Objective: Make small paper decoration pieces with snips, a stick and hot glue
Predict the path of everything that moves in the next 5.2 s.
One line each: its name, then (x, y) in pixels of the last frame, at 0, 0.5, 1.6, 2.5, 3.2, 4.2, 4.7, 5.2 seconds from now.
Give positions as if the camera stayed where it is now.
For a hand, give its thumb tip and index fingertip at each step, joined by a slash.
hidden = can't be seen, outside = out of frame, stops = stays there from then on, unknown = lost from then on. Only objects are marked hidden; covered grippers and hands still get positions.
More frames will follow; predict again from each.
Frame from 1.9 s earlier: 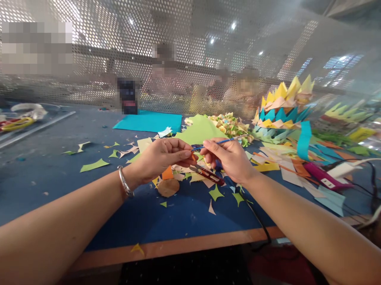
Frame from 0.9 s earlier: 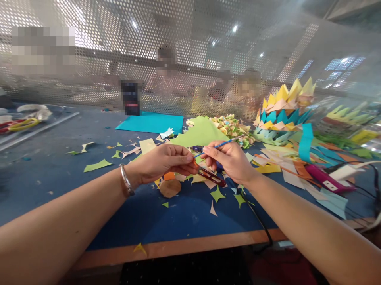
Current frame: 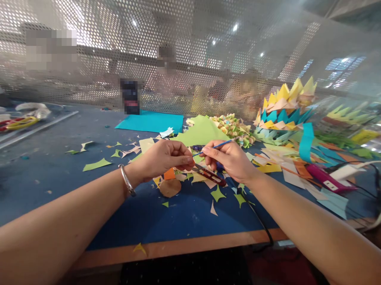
thin blue stick: (217, 146) (217, 147) (216, 148) (218, 145) (220, 144) (220, 145) (220, 145) (221, 157)
tiny orange paper flower: (191, 162) (192, 162) (191, 160) (190, 156) (185, 151) (188, 151) (188, 148) (185, 144)
small yellow paper piece: hidden (191, 151) (191, 150) hidden hidden (180, 145) (180, 143) (178, 143)
left hand: (195, 160)/(191, 162) (195, 159)/(193, 163) (193, 157)/(190, 157) (195, 157)/(193, 155) (188, 152)/(182, 146) (191, 153)/(186, 148) (191, 150)/(185, 144) (190, 148)/(186, 144)
right hand: (202, 149)/(204, 158) (202, 150)/(205, 159) (203, 153)/(202, 156) (205, 146)/(208, 156) (211, 144)/(214, 155) (208, 146)/(211, 156) (209, 146)/(208, 156) (205, 155)/(199, 157)

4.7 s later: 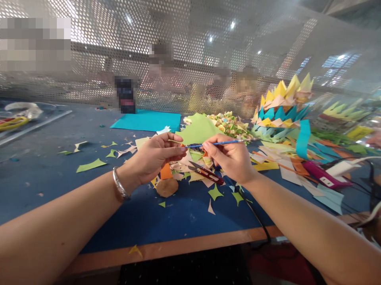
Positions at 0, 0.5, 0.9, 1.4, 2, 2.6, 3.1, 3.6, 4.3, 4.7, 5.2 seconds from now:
thin blue stick: (215, 143) (217, 156) (217, 161) (222, 156) (211, 161) (207, 174) (197, 186) stops
tiny orange paper flower: (184, 147) (181, 143) (181, 143) (183, 159) (186, 176) stops
small yellow paper piece: (176, 142) (173, 142) (172, 142) (155, 157) (135, 175) (120, 180) (152, 167) (187, 153) (187, 157) (189, 157) (189, 151)
left hand: (187, 149)/(181, 143) (186, 147)/(182, 143) (185, 145)/(179, 138) (187, 161)/(186, 157) (160, 156)/(160, 158) (129, 174)/(135, 167) (161, 161)/(160, 158) (187, 148)/(189, 152) (189, 151)/(189, 156) (190, 154)/(189, 156) (190, 150)/(187, 152)
right hand: (205, 145)/(205, 154) (201, 153)/(196, 156) (198, 155)/(193, 156) (204, 154)/(202, 159) (198, 163)/(201, 165) (200, 167)/(203, 168) (194, 166)/(197, 167) (195, 161)/(193, 160) (196, 161)/(194, 161) (196, 160)/(195, 162) (196, 158)/(196, 159)

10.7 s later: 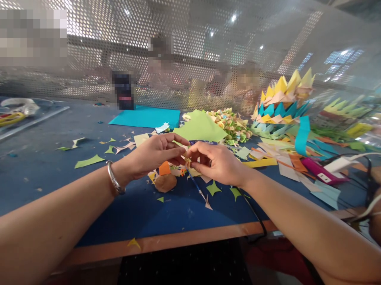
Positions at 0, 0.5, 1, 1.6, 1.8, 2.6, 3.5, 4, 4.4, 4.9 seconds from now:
left hand: (188, 150)/(190, 147) (190, 154)/(194, 143) (192, 163)/(193, 141) (192, 162)/(192, 141) (190, 162)/(192, 141) (190, 163)/(192, 140) (189, 160)/(190, 141) (188, 160)/(187, 159) (188, 157)/(189, 158) (187, 157)/(187, 158)

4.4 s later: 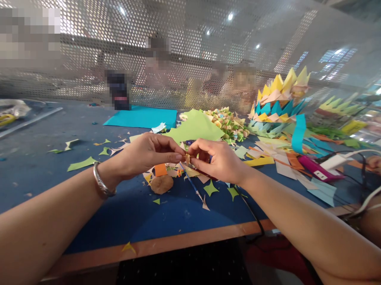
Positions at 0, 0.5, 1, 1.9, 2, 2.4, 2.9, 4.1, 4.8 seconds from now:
small yellow paper piece: (188, 158) (187, 157) (188, 154) (186, 157) (185, 157) (184, 157) (184, 156) (185, 157) (178, 147)
left hand: (184, 158)/(185, 158) (182, 157)/(183, 159) (190, 161)/(186, 156) (183, 161)/(184, 162) (182, 161)/(184, 162) (182, 162)/(183, 166) (182, 162)/(184, 165) (176, 167)/(183, 171) (173, 146)/(171, 148)
right hand: (189, 162)/(191, 161) (188, 161)/(190, 159) (189, 158)/(191, 157) (186, 163)/(190, 165) (186, 164)/(190, 165) (187, 164)/(188, 166) (187, 163)/(189, 165) (187, 171)/(188, 172) (205, 149)/(214, 151)

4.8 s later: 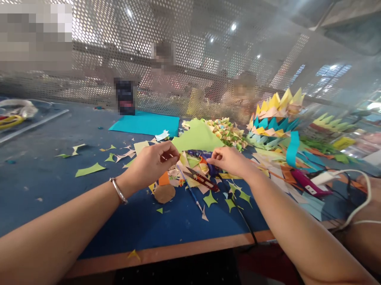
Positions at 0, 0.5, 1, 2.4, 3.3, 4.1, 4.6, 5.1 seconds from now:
tiny orange paper flower: (179, 184) (179, 184) (179, 184) (179, 184) (179, 184) (179, 184) (182, 181) (183, 173)
small yellow paper piece: (183, 159) (177, 153) (173, 149) (178, 153) (178, 154) (179, 149) (180, 149) (181, 152)
blue hot glue gun: (206, 158) (208, 150) (218, 128) (209, 141) (209, 144) (208, 150) (200, 152) (200, 152)
left hand: (178, 159)/(177, 160) (173, 152)/(172, 154) (170, 148)/(167, 148) (174, 154)/(173, 154) (173, 154)/(173, 154) (173, 149)/(174, 150) (174, 150)/(175, 151) (175, 152)/(176, 153)
right hand: (207, 160)/(215, 163) (206, 158)/(212, 160) (221, 136)/(223, 143) (205, 158)/(216, 168) (206, 159)/(216, 168) (205, 154)/(223, 164) (184, 179)/(183, 178) (186, 173)/(185, 176)

